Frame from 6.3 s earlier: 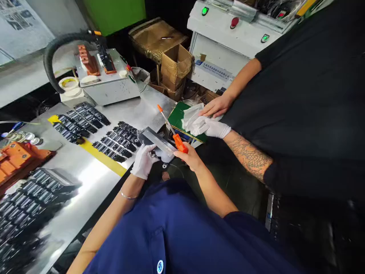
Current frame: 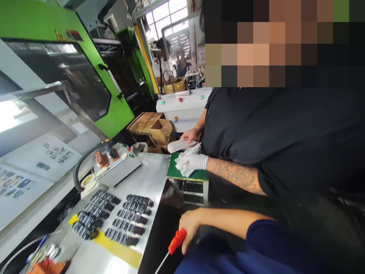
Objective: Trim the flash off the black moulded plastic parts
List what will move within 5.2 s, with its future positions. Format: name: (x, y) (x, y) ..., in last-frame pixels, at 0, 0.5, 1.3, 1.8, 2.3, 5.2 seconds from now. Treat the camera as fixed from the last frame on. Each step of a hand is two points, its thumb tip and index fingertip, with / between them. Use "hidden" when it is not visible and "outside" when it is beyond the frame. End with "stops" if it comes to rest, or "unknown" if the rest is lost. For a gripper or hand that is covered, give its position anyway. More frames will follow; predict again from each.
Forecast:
orange-handled trimming tool: (173, 247) outside outside outside outside outside
right hand: (183, 258)/(175, 251) outside outside outside outside outside

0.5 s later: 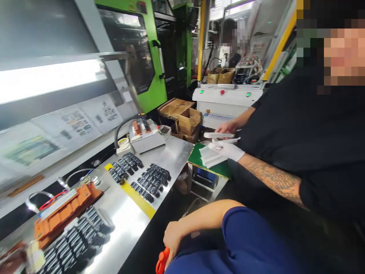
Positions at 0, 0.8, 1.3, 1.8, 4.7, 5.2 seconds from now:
orange-handled trimming tool: (162, 262) outside outside outside (141, 272) outside
right hand: (171, 268)/(174, 245) outside outside outside (136, 213)/(138, 221) (134, 214)/(132, 216)

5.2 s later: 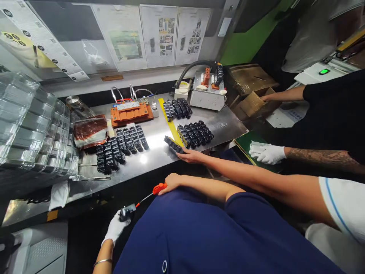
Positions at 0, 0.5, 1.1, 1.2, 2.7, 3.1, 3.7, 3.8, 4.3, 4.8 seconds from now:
orange-handled trimming tool: (155, 192) (153, 188) (147, 201) (147, 202) (223, 160) (206, 163) (168, 176) (163, 178) (147, 202) (143, 195)
black moulded plastic part: hidden (122, 210) (123, 202) (123, 202) hidden hidden (139, 198) (135, 207) (118, 211) (121, 212)
right hand: (184, 148)/(181, 148) (163, 191)/(175, 190) (151, 206)/(166, 199) (150, 206)/(165, 199) (225, 166)/(228, 171) (210, 167)/(216, 169) (172, 181)/(182, 177) (165, 183)/(178, 179) (149, 207)/(165, 196) (146, 201)/(162, 192)

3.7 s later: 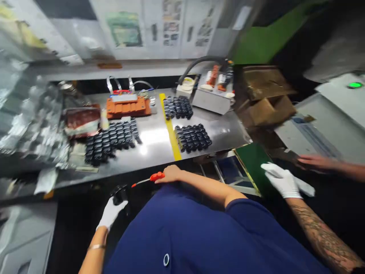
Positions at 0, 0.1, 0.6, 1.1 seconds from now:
orange-handled trimming tool: (152, 178) (147, 180) (126, 201) (124, 193)
black moulded plastic part: (120, 195) (115, 204) (98, 204) (101, 206)
left hand: (129, 194)/(126, 190) (119, 208)/(117, 200) (97, 196)/(96, 199) (99, 199)/(101, 198)
right hand: (154, 185)/(167, 180) (147, 185)/(163, 181) (127, 207)/(146, 197) (124, 201)/(144, 193)

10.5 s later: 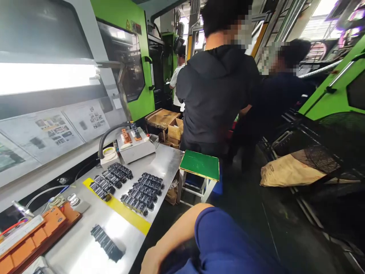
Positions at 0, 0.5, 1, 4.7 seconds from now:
orange-handled trimming tool: hidden (143, 269) outside outside

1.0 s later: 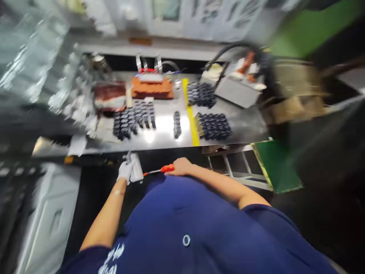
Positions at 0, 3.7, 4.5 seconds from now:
orange-handled trimming tool: (163, 170) (149, 168) (142, 162)
black moulded plastic part: (152, 115) (115, 179) (118, 173)
right hand: (163, 176)/(175, 173) (150, 174)/(163, 171) (142, 167)/(156, 165)

